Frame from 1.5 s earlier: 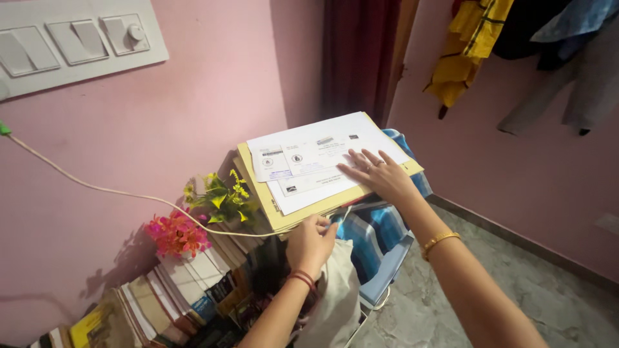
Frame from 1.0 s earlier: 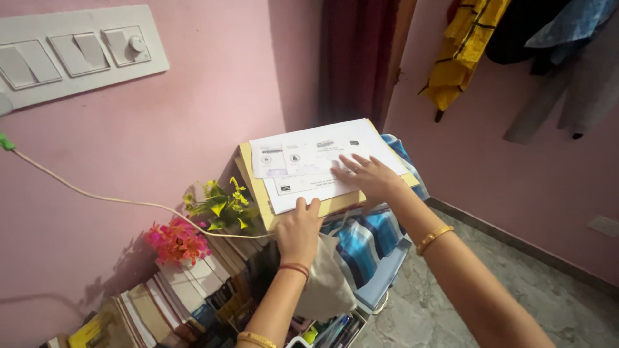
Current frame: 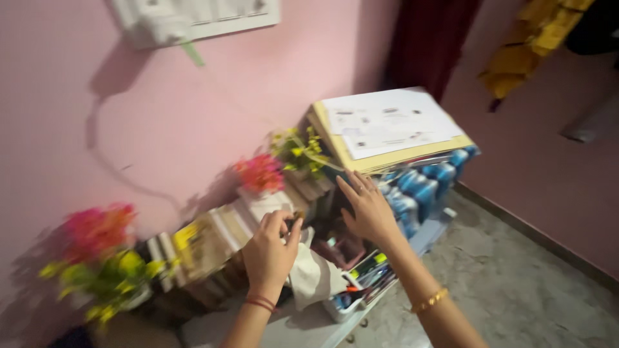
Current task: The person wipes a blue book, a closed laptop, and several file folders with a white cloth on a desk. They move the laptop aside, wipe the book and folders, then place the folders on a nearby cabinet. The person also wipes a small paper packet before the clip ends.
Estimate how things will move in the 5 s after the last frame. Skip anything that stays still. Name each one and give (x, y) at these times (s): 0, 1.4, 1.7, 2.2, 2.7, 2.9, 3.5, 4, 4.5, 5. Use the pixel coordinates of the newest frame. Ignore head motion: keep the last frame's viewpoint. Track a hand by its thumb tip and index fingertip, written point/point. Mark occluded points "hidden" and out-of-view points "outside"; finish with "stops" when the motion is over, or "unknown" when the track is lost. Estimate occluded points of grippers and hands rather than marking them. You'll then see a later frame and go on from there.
white cloth: (311, 276) outside outside outside outside outside hidden hidden hidden (429, 265)
tan file folder with blue band: hidden outside outside outside outside outside outside outside (400, 283) (467, 148)
left hand: (300, 221)/(290, 218) outside outside outside outside outside outside outside (347, 306)/(351, 306) (405, 191)/(411, 196)
right hand: (344, 211)/(340, 176) outside outside outside outside outside outside outside (479, 326)/(466, 324) (529, 189)/(520, 191)

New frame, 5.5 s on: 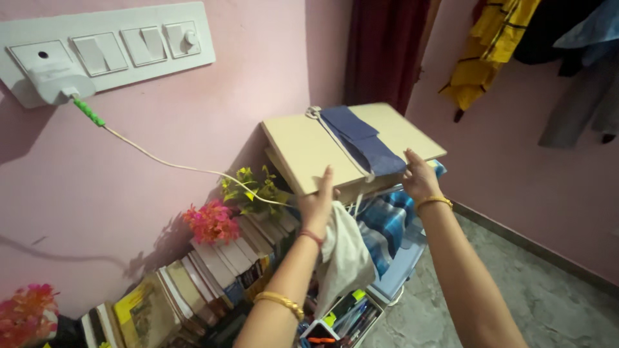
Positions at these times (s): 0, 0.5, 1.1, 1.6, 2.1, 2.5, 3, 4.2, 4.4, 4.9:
white cloth: (340, 256) (314, 295) outside outside outside outside outside outside outside outside
tan file folder with blue band: (353, 145) (352, 150) (341, 159) (341, 159) hidden hidden hidden hidden hidden hidden
left hand: (328, 168)/(328, 176) (327, 202)/(327, 235) (219, 281)/(234, 309) outside outside outside outside outside outside outside
right hand: (408, 149)/(405, 150) (412, 154)/(399, 187) (271, 274)/(286, 276) outside outside outside outside outside outside outside

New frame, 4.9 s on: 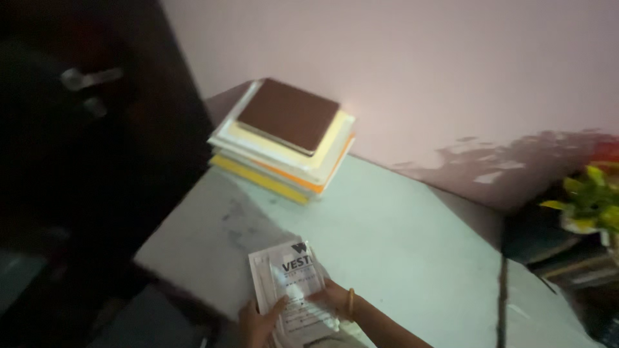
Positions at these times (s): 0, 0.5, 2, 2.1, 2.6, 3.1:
white cloth: (334, 342) outside outside outside (236, 295) (352, 308)
white printed paper packet: (292, 290) (178, 341) (94, 347) (113, 332) (113, 332) hidden
left hand: (284, 301)/(268, 303) outside/(189, 338) outside outside (216, 281)/(209, 280) (347, 324)/(336, 294)
right hand: (307, 298)/(302, 284) outside/(196, 325) (162, 346)/(159, 325) (165, 342)/(161, 323) (249, 299)/(240, 277) (376, 301)/(363, 287)

